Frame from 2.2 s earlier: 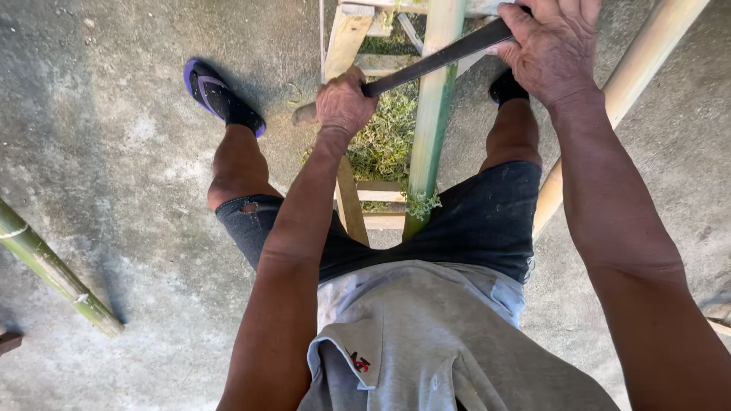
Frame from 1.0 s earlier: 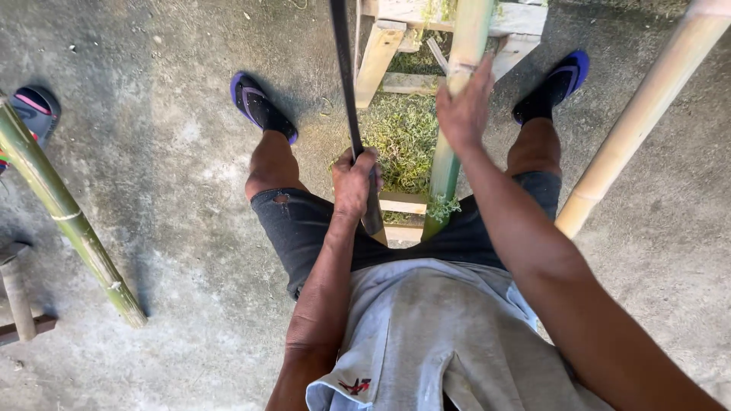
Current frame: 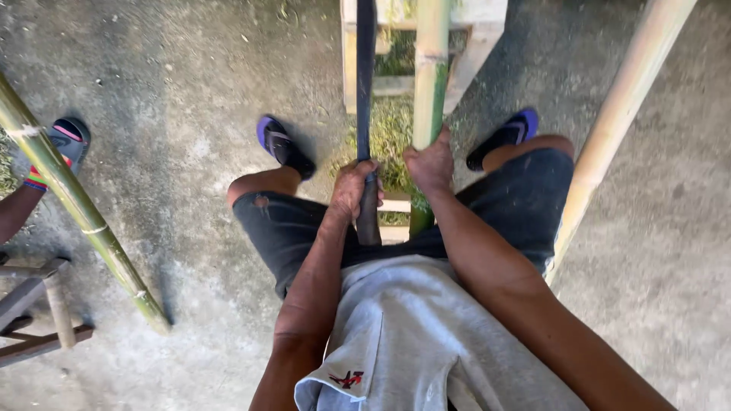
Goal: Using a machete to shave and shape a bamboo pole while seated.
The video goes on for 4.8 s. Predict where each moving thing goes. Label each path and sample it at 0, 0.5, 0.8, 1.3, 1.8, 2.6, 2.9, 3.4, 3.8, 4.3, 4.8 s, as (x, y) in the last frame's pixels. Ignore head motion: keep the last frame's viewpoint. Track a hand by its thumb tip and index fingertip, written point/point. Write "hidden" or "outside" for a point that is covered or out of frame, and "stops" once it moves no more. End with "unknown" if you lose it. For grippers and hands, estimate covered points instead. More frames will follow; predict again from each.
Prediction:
machete with wooden handle: (364, 108) (370, 125) (368, 127) (369, 124) (370, 117) (370, 114) (371, 109) (394, 115) (380, 112) (371, 103) (373, 93)
partly shaved green bamboo pole: (428, 103) (430, 126) (430, 126) (430, 126) (434, 112) (434, 108) (435, 109) (411, 103) (411, 103) (425, 97) (429, 57)
left hand: (374, 165)/(379, 171) (380, 165)/(386, 171) (380, 168)/(385, 173) (379, 169)/(384, 174) (379, 168)/(384, 172) (381, 167)/(384, 171) (381, 168)/(385, 171) (393, 174)/(402, 180) (386, 170)/(395, 175) (380, 156)/(388, 162) (383, 153)/(388, 157)
right hand: (412, 152)/(442, 122) (415, 208)/(441, 157) (423, 202)/(421, 195) (456, 136)/(475, 124) (426, 170)/(446, 148) (441, 157)/(445, 154) (430, 142)/(449, 123) outside/(421, 18) (381, 106)/(383, 118) (429, 90)/(440, 74) (417, 90)/(423, 82)

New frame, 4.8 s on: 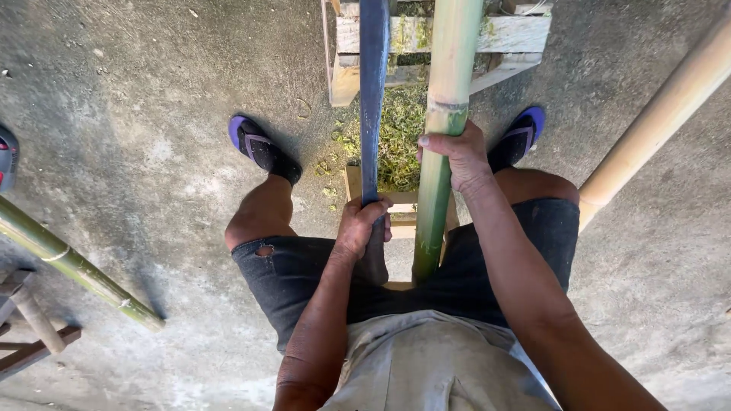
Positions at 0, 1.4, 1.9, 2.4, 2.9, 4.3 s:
machete with wooden handle: (370, 131) (373, 155) (375, 153) (373, 150) (380, 144) hidden
partly shaved green bamboo pole: (442, 137) (436, 185) (438, 182) (441, 179) (442, 167) (439, 164)
left hand: (384, 203)/(389, 204) (385, 212)/(385, 215) (389, 214)/(388, 203) (385, 198)/(389, 202) (387, 194)/(388, 182) unknown
right hand: (423, 141)/(429, 124) (416, 199)/(442, 175) (419, 196)/(444, 171) (415, 192)/(444, 167) (415, 182)/(444, 160) (413, 181)/(439, 159)

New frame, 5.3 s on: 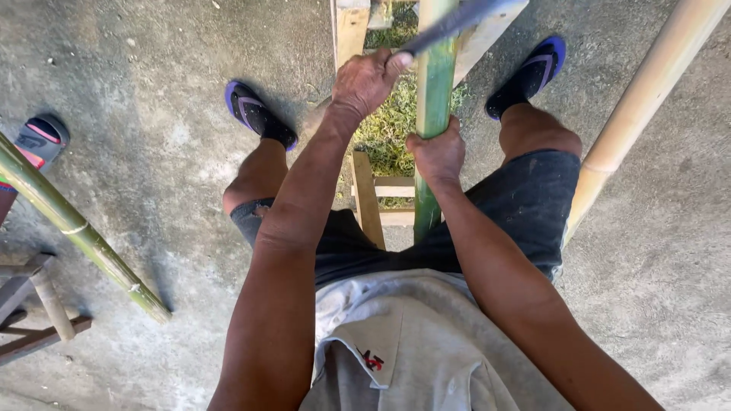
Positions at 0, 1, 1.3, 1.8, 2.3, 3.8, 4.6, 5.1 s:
machete with wooden handle: (413, 47) (377, 14) (409, 81) (418, 75) (417, 71) (413, 62) (421, 85) (394, 63)
left hand: (406, 64)/(388, 71) (364, 47)/(333, 52) (370, 88)/(364, 82) (401, 80)/(345, 85) (401, 64)/(355, 68) (385, 84)/(346, 82) (405, 132)/(402, 117) (376, 105)/(373, 111)

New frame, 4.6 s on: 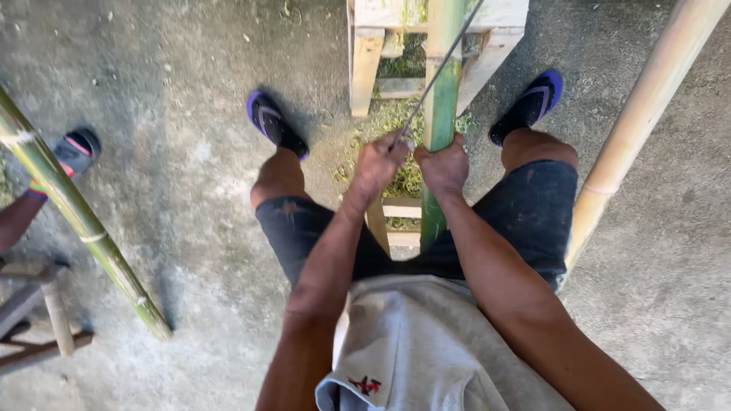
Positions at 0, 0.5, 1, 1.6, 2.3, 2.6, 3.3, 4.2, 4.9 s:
machete with wooden handle: (425, 96) (400, 76) (408, 61) (428, 59) (432, 49) (429, 62) (436, 59) (441, 50) (439, 62)
left hand: (409, 138)/(407, 126) (383, 113)/(380, 120) (391, 78)/(374, 92) (408, 60)/(381, 73) (413, 60)/(386, 68) (407, 67)/(384, 76) (402, 61)/(385, 66) (404, 81)/(388, 80) (396, 92)/(388, 102)

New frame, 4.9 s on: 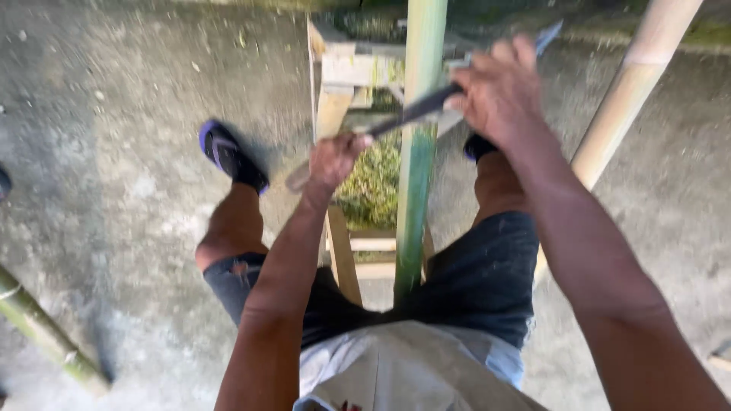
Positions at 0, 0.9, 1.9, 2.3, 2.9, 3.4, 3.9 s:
machete with wooden handle: (409, 114) (397, 110) (396, 121) (394, 110) (394, 124) (393, 108) (395, 117)
left hand: (366, 137)/(358, 145) (375, 111)/(342, 119) (379, 117)/(350, 119) (378, 119)/(350, 121) (379, 124)/(346, 140) stops
right hand: (448, 104)/(457, 72) (457, 112)/(469, 93) (448, 115)/(461, 96) (450, 117)/(463, 98) (454, 113)/(467, 94) (454, 118)/(466, 109) (457, 121)/(475, 101)

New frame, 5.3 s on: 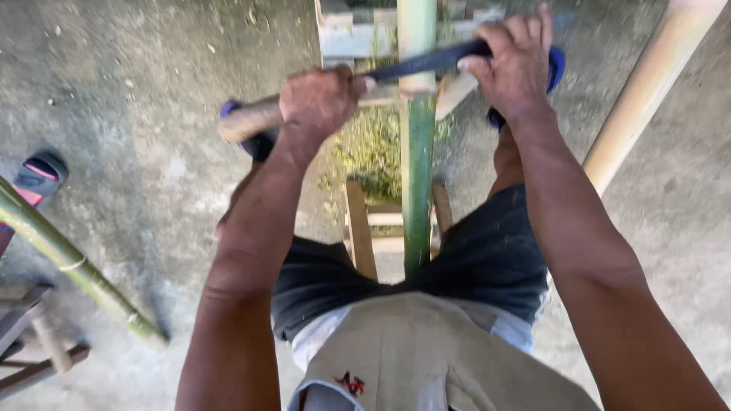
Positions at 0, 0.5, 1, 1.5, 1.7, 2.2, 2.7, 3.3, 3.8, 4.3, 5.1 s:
machete with wooden handle: (400, 70) (393, 74) (398, 70) (405, 48) (403, 121) (408, 158) (379, 109) (316, 180) (383, 130) (401, 81) (402, 68)
partly shaved green bamboo pole: (417, 135) (417, 135) (417, 135) (417, 135) (417, 135) (417, 135) (417, 135) (419, 150) (423, 137) (415, 131) (415, 131)
left hand: (374, 87)/(346, 99) (374, 85)/(345, 96) (372, 82)/(345, 92) (376, 66)/(352, 74) (378, 131)/(355, 146) (384, 177)/(368, 189) (360, 162)/(360, 175) (346, 208)/(344, 216) (378, 169)/(380, 177) (378, 107)/(363, 118) (369, 86)/(349, 90)
right hand: (462, 79)/(482, 46) (457, 83)/(473, 57) (462, 79)/(474, 53) (465, 51)/(486, 15) (460, 122)/(474, 90) (458, 154)/(461, 129) (448, 122)/(483, 72) (396, 212)/(393, 188) (403, 174)/(432, 153) (438, 90)/(478, 47) (470, 79)/(495, 46)

